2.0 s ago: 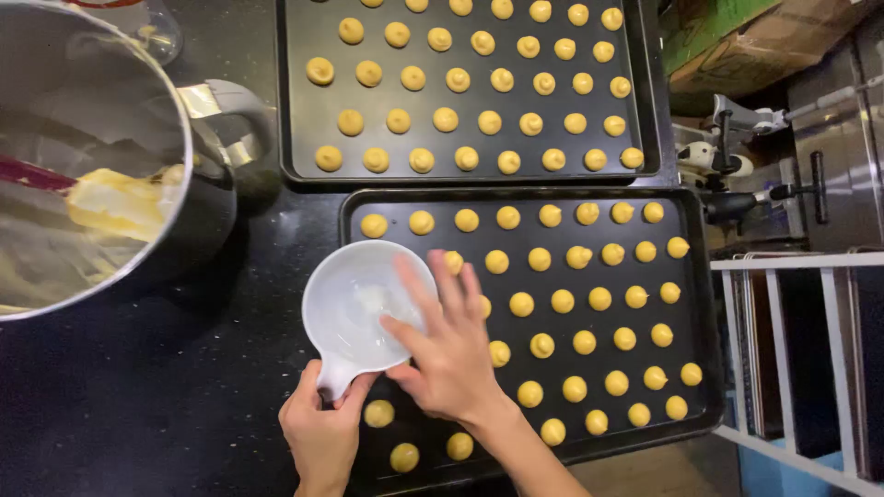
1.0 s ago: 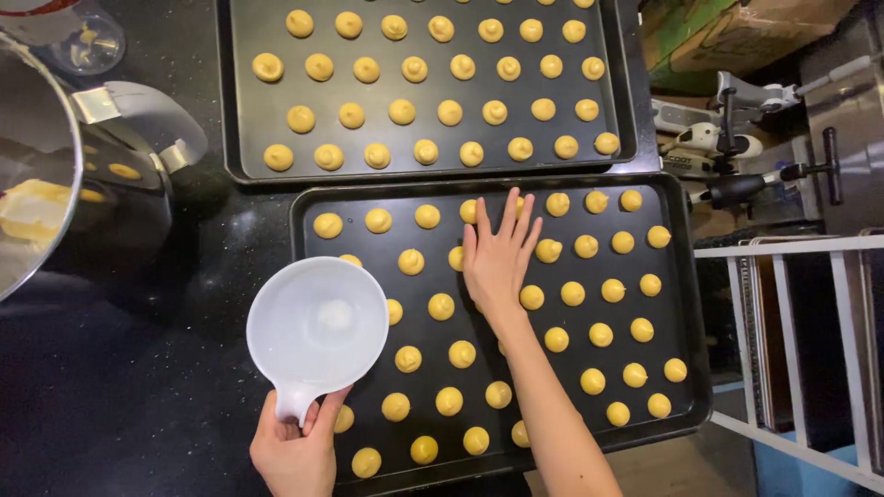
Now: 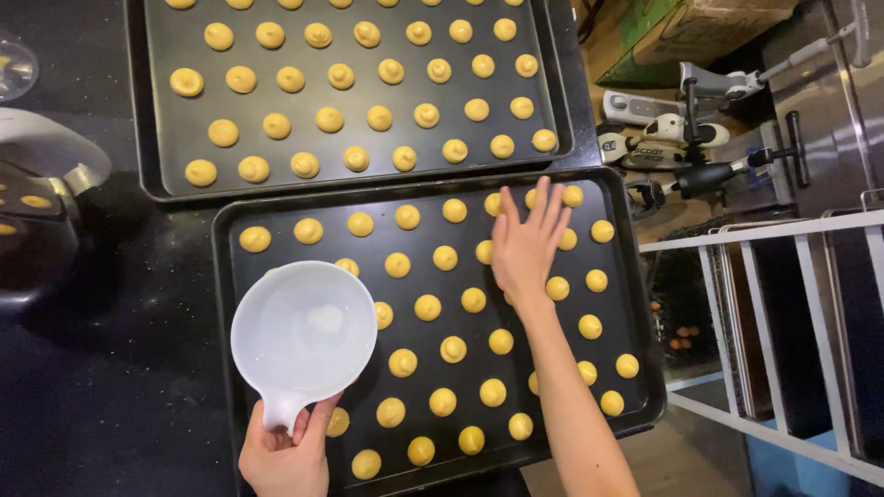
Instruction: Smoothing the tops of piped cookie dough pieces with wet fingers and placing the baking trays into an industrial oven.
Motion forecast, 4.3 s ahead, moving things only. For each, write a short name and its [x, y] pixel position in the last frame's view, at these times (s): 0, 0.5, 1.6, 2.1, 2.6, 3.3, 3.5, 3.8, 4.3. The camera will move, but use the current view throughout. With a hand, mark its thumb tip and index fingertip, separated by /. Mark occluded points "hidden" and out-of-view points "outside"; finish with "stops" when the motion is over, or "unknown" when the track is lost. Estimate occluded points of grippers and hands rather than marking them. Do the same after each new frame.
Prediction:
white plastic measuring cup: [304, 331] [318, 334] [402, 304] [396, 312] [390, 319] [402, 321] [404, 318] [410, 328] [401, 346]
left hand: [336, 396]/[310, 379] [349, 398]/[325, 385] [410, 370]/[383, 370] [418, 376]/[398, 369] [420, 381]/[397, 376] [430, 380]/[403, 365] [433, 380]/[408, 368] [439, 390]/[416, 380] [431, 410]/[409, 402]
right hand: [500, 218]/[506, 190] [498, 222]/[510, 196] [417, 368]/[435, 323] [553, 210]/[549, 191] [591, 214]/[598, 191] [651, 246]/[655, 218] [612, 255]/[618, 224] [613, 255]/[627, 225] [577, 262]/[586, 228]

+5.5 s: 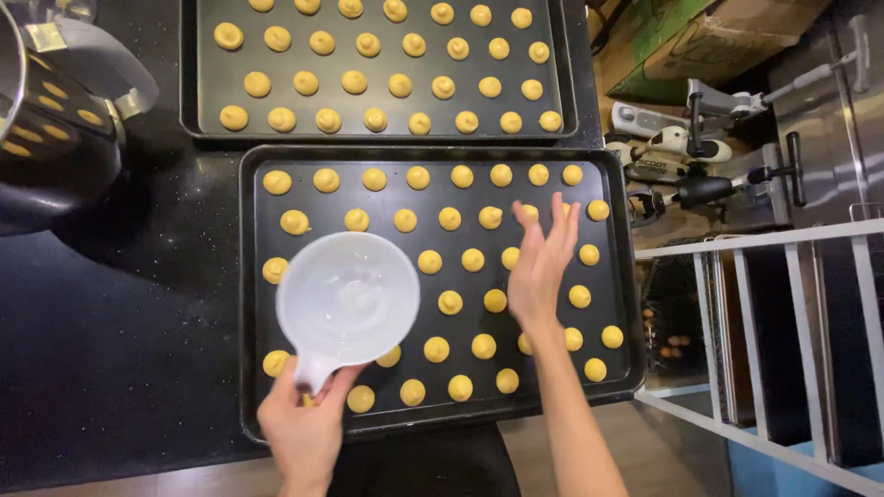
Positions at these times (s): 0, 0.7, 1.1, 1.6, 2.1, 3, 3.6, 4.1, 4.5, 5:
white plastic measuring cup: [348, 300] [303, 319] [310, 319] [300, 317] [297, 318] [283, 320] [202, 328] [237, 333] [183, 348] [152, 363]
left hand: [357, 364]/[336, 369] [332, 378]/[307, 373] [336, 381]/[315, 383] [328, 378]/[309, 382] [324, 379]/[305, 383] [301, 387]/[280, 392] [201, 397]/[166, 416] [225, 404]/[192, 402] [198, 415]/[173, 412] [182, 427]/[152, 425]
right hand: [530, 230]/[513, 209] [504, 232]/[506, 211] [489, 243]/[499, 214] [489, 233]/[498, 205] [483, 233]/[488, 207] [466, 240]/[483, 212] [440, 233]/[457, 206] [179, 415]/[227, 357] [398, 241]/[401, 213] [350, 231]/[351, 201]

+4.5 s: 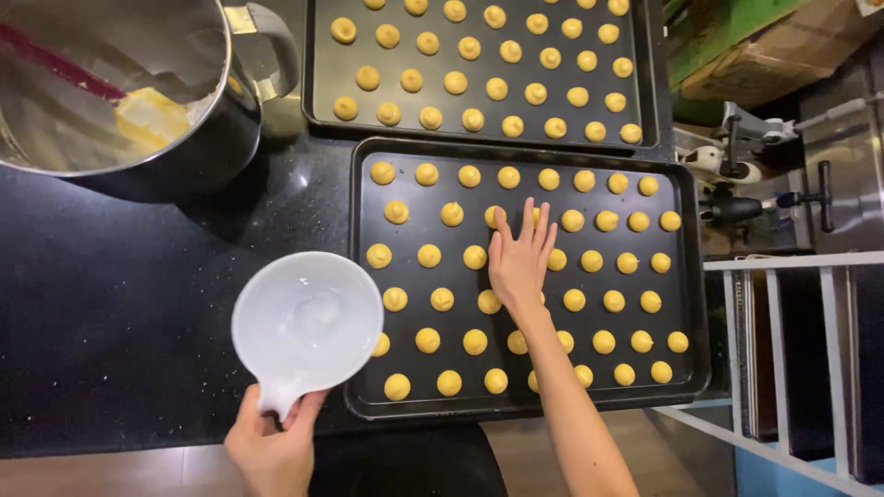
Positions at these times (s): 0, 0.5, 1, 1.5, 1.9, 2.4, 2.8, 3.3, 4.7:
white plastic measuring cup: [307, 322] [282, 334] [277, 342] [259, 348] [229, 347] [231, 330] [281, 330] [233, 341] [262, 347]
left hand: [321, 386]/[299, 381] [309, 395]/[284, 391] [301, 403]/[279, 414] [281, 407]/[258, 429] [252, 406]/[230, 432] [243, 391]/[221, 410] [273, 391]/[243, 401] [242, 400]/[210, 422] [277, 401]/[254, 433]
right hand: [497, 236]/[499, 210] [454, 223]/[455, 195] [453, 227]/[457, 202] [414, 237]/[411, 202] [392, 225]/[394, 197] [387, 237]/[401, 201] [226, 400]/[250, 335] [357, 289]/[381, 257] [415, 284]/[428, 253]

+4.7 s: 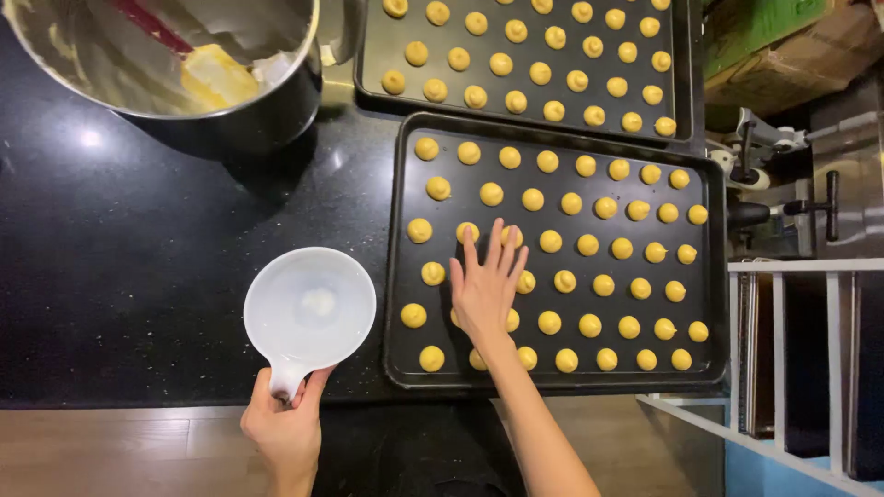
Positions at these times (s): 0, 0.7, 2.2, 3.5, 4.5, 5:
white plastic measuring cup: [309, 309] [347, 307] [466, 302] [484, 309] [516, 302] [527, 304]
left hand: [323, 363]/[301, 391] [362, 362]/[340, 387] [457, 363]/[437, 364] [494, 365]/[478, 380] [524, 357]/[511, 361] [535, 359]/[520, 358]
right hand: [457, 259]/[471, 229] [521, 249]/[528, 225] [490, 364]/[504, 334] [604, 269]/[613, 242] [669, 271]/[685, 247] [698, 271]/[707, 248]

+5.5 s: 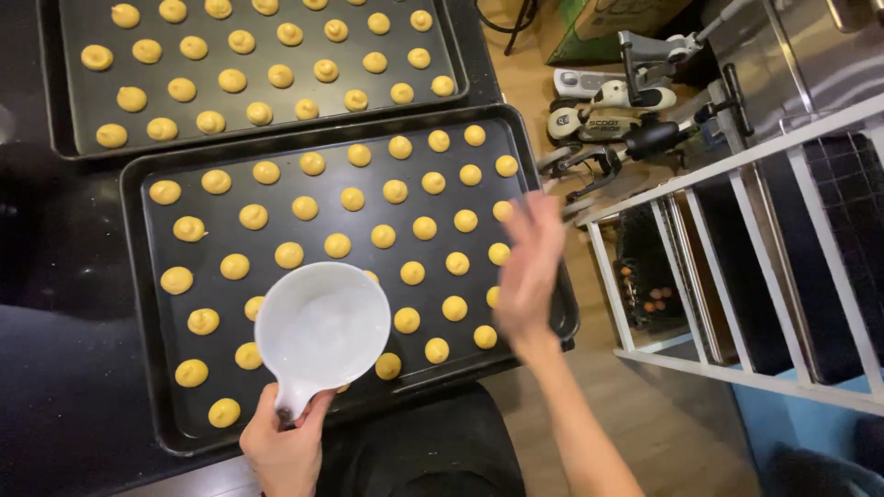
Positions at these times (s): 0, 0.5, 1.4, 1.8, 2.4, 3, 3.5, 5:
white plastic measuring cup: [322, 326] [352, 324] [143, 399] [75, 425] [21, 445] [14, 446] [29, 444] outside
left hand: [329, 388]/[305, 394] [353, 391]/[333, 399] [199, 454]/[161, 466] [134, 477]/outside outside outside [83, 496]/outside outside
right hand: [504, 249]/[518, 202] [519, 313]/[503, 269] [458, 291]/[463, 257] [402, 301]/[401, 267] [350, 304]/[348, 271] [350, 318]/[359, 281] [340, 322]/[348, 283] [299, 321]/[317, 291]

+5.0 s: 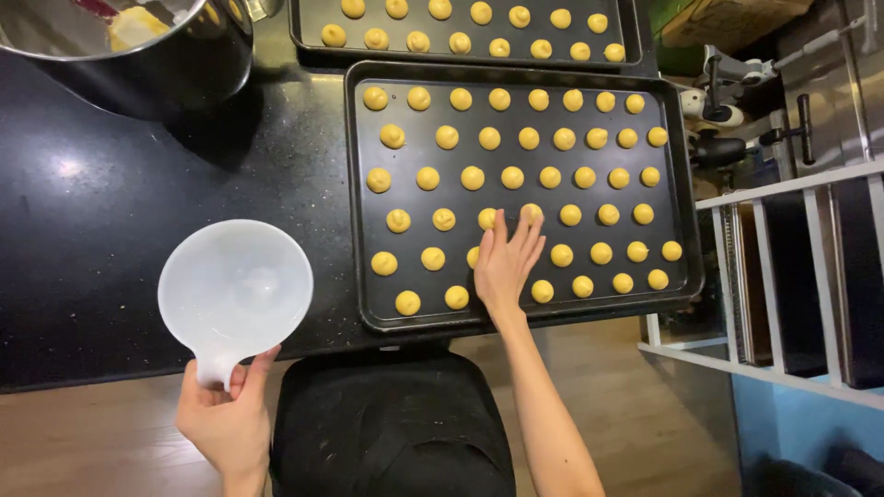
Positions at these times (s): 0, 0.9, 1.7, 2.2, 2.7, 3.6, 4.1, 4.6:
white plastic measuring cup: [236, 290] [262, 290] [263, 309] [235, 306] [234, 300] [305, 302] [259, 309] [235, 315]
left hand: [269, 350]/[243, 359] [296, 346]/[274, 352] [298, 364]/[278, 371] [263, 363]/[242, 371] [267, 356]/[246, 368] [312, 362]/[286, 375] [268, 370]/[243, 387] [250, 373]/[226, 391]
right hand: [488, 234]/[500, 212] [479, 233]/[489, 205] [442, 245]/[457, 214] [424, 248]/[440, 216] [433, 235]/[445, 205] [327, 373]/[317, 303] [434, 256]/[430, 223] [444, 237]/[446, 205]

